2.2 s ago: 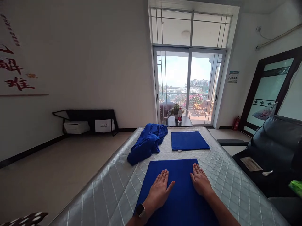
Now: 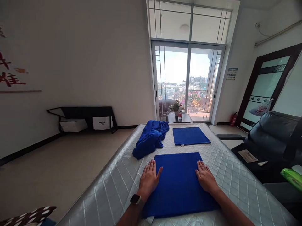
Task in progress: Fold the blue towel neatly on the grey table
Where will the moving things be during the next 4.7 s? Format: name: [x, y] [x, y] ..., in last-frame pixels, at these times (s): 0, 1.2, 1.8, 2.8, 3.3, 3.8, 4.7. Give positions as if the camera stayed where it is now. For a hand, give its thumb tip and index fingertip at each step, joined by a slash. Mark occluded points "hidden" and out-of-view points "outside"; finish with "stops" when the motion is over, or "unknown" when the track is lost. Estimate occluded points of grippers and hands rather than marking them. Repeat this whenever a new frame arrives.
left hand: [162, 169]/[156, 161] [166, 177]/[159, 168] [169, 180]/[163, 168] [158, 193]/[158, 178] [185, 198]/[181, 179] [188, 201]/[185, 182] [162, 209]/[155, 188]
right hand: [197, 172]/[197, 163] [197, 171]/[198, 162] [199, 181]/[201, 171] [200, 181]/[201, 171] [203, 196]/[203, 182] stops

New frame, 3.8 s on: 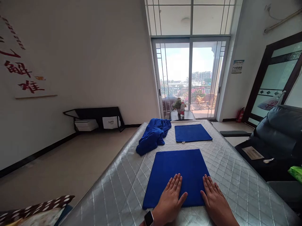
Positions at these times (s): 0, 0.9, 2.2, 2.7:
left hand: [184, 195]/[182, 178] [160, 202]/[154, 182] [200, 175]/[196, 164] [166, 172]/[162, 162]
right hand: [200, 192]/[202, 179] [200, 193]/[201, 179] [198, 170]/[197, 162] [197, 169]/[198, 161]

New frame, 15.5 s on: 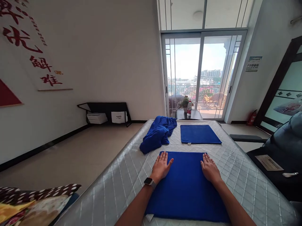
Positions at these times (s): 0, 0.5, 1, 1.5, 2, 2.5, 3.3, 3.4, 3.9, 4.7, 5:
left hand: [172, 160]/[167, 153] [171, 160]/[166, 153] [171, 160]/[166, 153] [172, 160]/[165, 153] [206, 162]/[204, 155] [178, 159]/[172, 153] [171, 158]/[165, 152] [171, 158]/[165, 152] [172, 158]/[165, 152] [203, 164]/[198, 156] [180, 160]/[174, 153]

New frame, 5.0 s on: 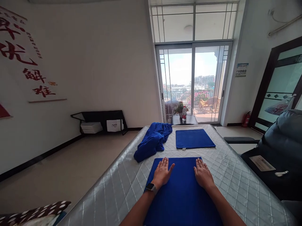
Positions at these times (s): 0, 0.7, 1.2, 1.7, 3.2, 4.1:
left hand: [174, 166]/[168, 159] [164, 165]/[157, 159] [164, 165]/[158, 159] [174, 163]/[165, 158] [164, 163]/[158, 158] [195, 173]/[190, 162]

